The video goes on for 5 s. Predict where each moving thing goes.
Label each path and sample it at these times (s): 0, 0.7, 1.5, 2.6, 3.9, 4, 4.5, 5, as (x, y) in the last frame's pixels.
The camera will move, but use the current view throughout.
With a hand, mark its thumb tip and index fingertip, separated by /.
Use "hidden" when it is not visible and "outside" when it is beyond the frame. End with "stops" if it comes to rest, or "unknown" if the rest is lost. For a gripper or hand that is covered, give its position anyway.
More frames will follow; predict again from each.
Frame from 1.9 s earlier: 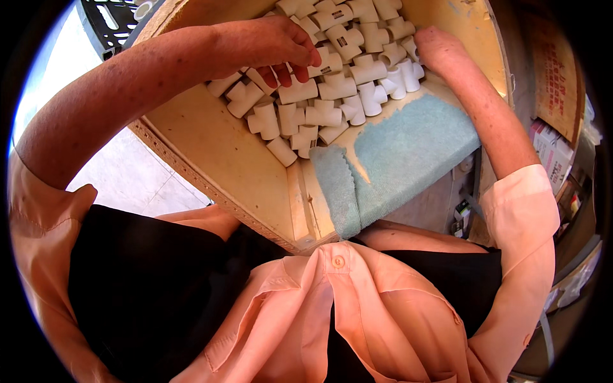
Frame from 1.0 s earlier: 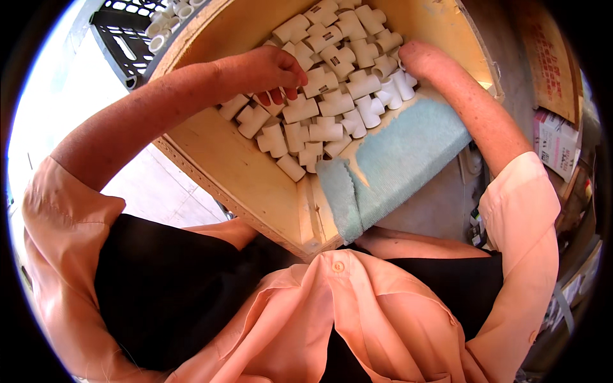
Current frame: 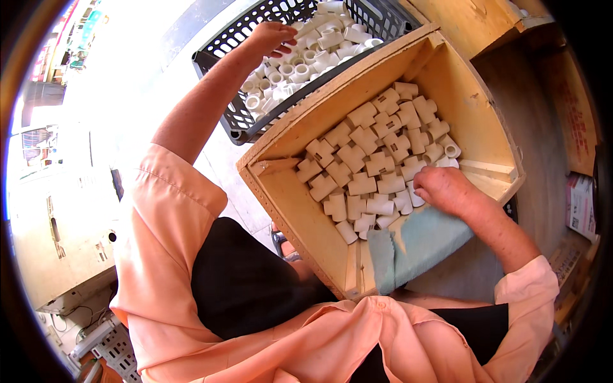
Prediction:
white plastic tee pipe fitting: hidden hidden (336, 26) hidden (438, 128) (436, 127) (438, 134) (443, 129)
left hand: (295, 33)/(297, 32) (327, 33)/(329, 26) (335, 13)/(329, 15) (425, 5)/(431, 14) (379, 155)/(381, 153) (379, 157)/(380, 156) (381, 151)/(380, 150) (373, 167)/(377, 160)
right hand: (421, 192)/(422, 188) (414, 196)/(415, 191) (412, 202)/(416, 197) (450, 102)/(441, 107) (442, 133)/(447, 123) (440, 136)/(444, 127) (424, 135)/(430, 131) (373, 184)/(374, 167)

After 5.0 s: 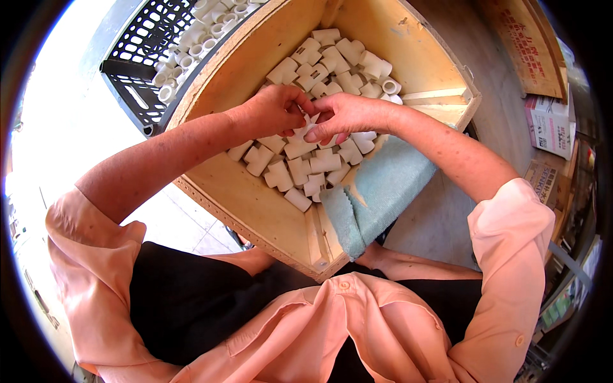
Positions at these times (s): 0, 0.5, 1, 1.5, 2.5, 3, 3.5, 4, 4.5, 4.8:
white plastic tee pipe fitting: (306, 127) (312, 112) (346, 45) stops
left hand: (303, 122)/(307, 114) (300, 111)/(312, 91) (293, 106)/(302, 78) (295, 106)/(303, 81) outside (195, 13)/(197, 2) (218, 21)/(217, 3) (215, 14)/(211, 13) outside outside
right hand: (307, 140)/(306, 123) (316, 126)/(305, 101) (351, 54)/(348, 37) (358, 56)/(357, 45) outside outside outside outside outside outside

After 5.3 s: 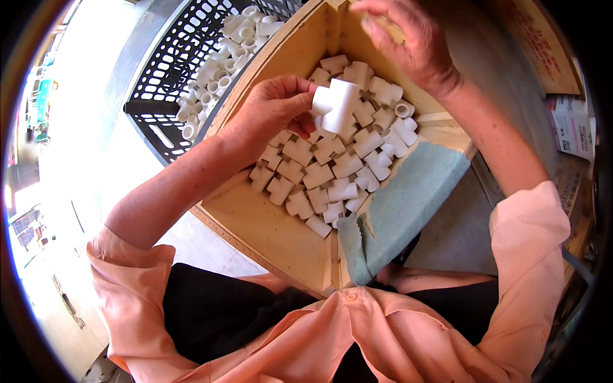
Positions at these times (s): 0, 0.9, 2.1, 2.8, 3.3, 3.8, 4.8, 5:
white plastic tee pipe fitting: (335, 104) (338, 132) (333, 64) stops
white plastic tee pipe fitting: hidden (315, 155) (317, 166) (325, 147) (335, 145) (387, 129) (410, 120) (412, 122)
left hand: (314, 93)/(321, 99) (316, 142)/(313, 146) (318, 157)/(318, 156) (316, 151)/(327, 141) (324, 156)/(337, 142) (383, 130)/(386, 122) (401, 139)/(402, 116) (396, 143)/(405, 127)
right hand: (364, 27)/(358, 6) (342, 135)/(336, 115) (351, 65)/(338, 53) (346, 147)/(331, 131) (352, 102)/(339, 86) (411, 39)/(408, 28) (401, 47)/(397, 35) (408, 47)/(404, 39)

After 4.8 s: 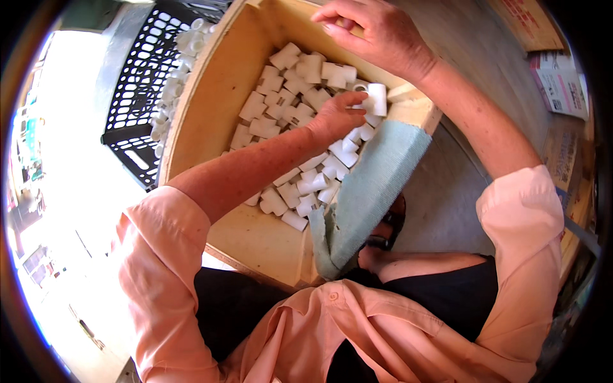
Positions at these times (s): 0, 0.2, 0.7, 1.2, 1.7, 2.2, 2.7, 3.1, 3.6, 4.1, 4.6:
white plastic tee pipe fitting: hidden hidden hidden hidden hidden hidden hidden (179, 38) (252, 61) (288, 105) (317, 93)
white plastic tee pipe fitting: hidden hidden hidden hidden hidden hidden hidden (180, 52) (251, 89) (286, 124) (283, 131)
left hand: (363, 122)/(364, 97) (357, 127)/(366, 108) (183, 1)/outside (194, 49)/(181, 37) (202, 46)/(186, 41) (194, 49)/(192, 45) (189, 51)/(190, 49) (170, 51)/(175, 44) (237, 84)/(250, 71) (278, 121)/(291, 115) (264, 142)/(281, 129)
right hand: (331, 26)/(325, 15) (341, 24)/(333, 17) (343, 24)/(331, 14) (346, 29)/(332, 18) (350, 31)/(332, 18) (348, 30)/(330, 18) (349, 26)/(333, 17) (349, 25)/(332, 16) (309, 68)/(294, 30) (315, 120)/(302, 98) (337, 92)/(324, 75)

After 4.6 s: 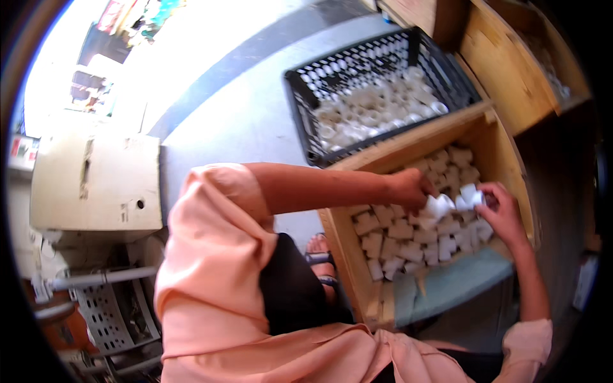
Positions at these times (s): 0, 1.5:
white plastic tee pipe fitting: (439, 207) (426, 220)
left hand: (424, 204)/(435, 204) (420, 212)/(418, 217)
right hand: (480, 208)/(481, 192) (448, 219)/(446, 211)

